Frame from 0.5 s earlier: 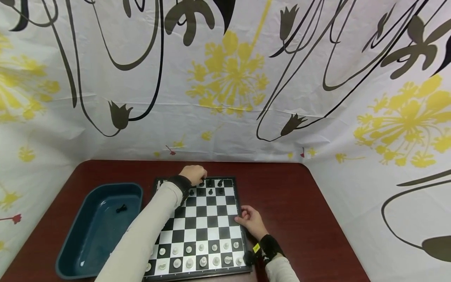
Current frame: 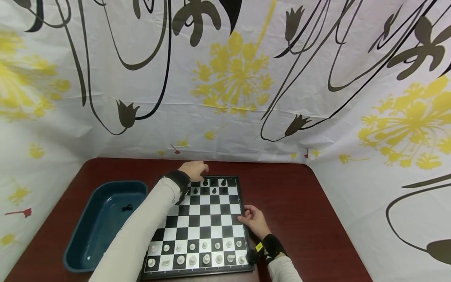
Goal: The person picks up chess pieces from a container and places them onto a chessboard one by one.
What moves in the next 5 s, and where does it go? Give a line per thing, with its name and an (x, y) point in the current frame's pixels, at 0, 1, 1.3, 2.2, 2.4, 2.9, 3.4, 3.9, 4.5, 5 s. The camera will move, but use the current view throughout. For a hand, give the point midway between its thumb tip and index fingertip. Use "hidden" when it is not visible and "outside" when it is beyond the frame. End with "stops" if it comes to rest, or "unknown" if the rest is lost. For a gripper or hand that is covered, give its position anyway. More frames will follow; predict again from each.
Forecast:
black chess piece: (128, 208) (128, 208) (128, 208) (122, 201) (124, 200) (127, 201) (126, 184) (162, 165) (214, 165) (232, 172)
left hand: (206, 177) (144, 178) (129, 184) (125, 205) (125, 205) (125, 203) (128, 186) (164, 167) (215, 168) (235, 174)

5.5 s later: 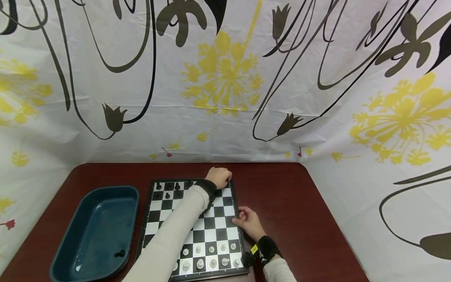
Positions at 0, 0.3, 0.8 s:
left hand: (229, 181) (230, 182) (218, 175)

